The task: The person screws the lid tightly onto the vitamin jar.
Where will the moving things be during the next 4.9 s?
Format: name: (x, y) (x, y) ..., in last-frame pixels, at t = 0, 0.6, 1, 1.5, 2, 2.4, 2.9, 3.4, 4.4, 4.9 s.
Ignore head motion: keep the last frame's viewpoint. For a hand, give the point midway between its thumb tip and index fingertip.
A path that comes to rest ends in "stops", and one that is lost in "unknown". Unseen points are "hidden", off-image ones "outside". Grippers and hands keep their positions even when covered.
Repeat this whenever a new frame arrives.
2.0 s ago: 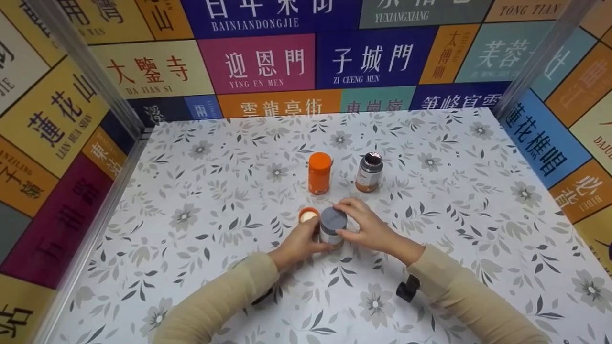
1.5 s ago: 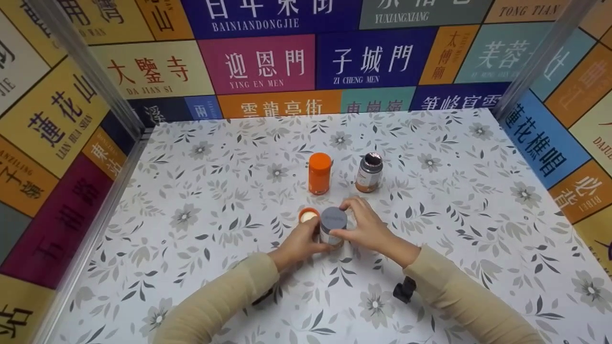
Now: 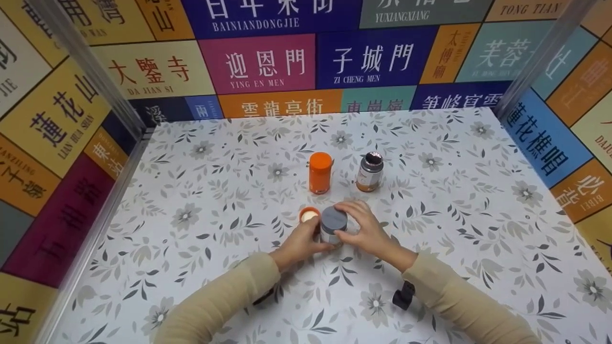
vitamin jar with grey lid: (333, 228) (333, 228) (333, 230) (311, 190) (286, 176) (286, 178) stops
vitamin jar with torn foil seal: (369, 174) (369, 174) (369, 174) (369, 174) (369, 174) (369, 174) (369, 174) (370, 172) (356, 188) (350, 224)
left hand: (339, 229) (339, 230) (340, 233) (316, 195) (295, 182) (294, 185) (291, 189) (303, 206) (316, 215) (314, 212)
right hand: (341, 215) (341, 215) (354, 209) (369, 199) (374, 198) (379, 197) (389, 174) (383, 166) (363, 181) (355, 215)

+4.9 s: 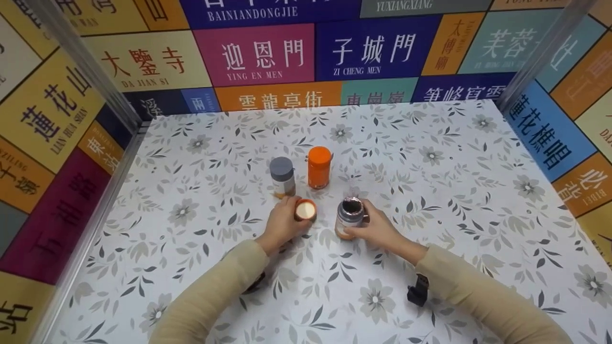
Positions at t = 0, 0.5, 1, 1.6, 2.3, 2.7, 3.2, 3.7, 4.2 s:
grey lid with orange inside: (305, 210) (314, 202) (332, 201) (352, 206) stops
left hand: (313, 207) (322, 198) (338, 197) (362, 202) (360, 204) (360, 205) (355, 202) (352, 202) (345, 199)

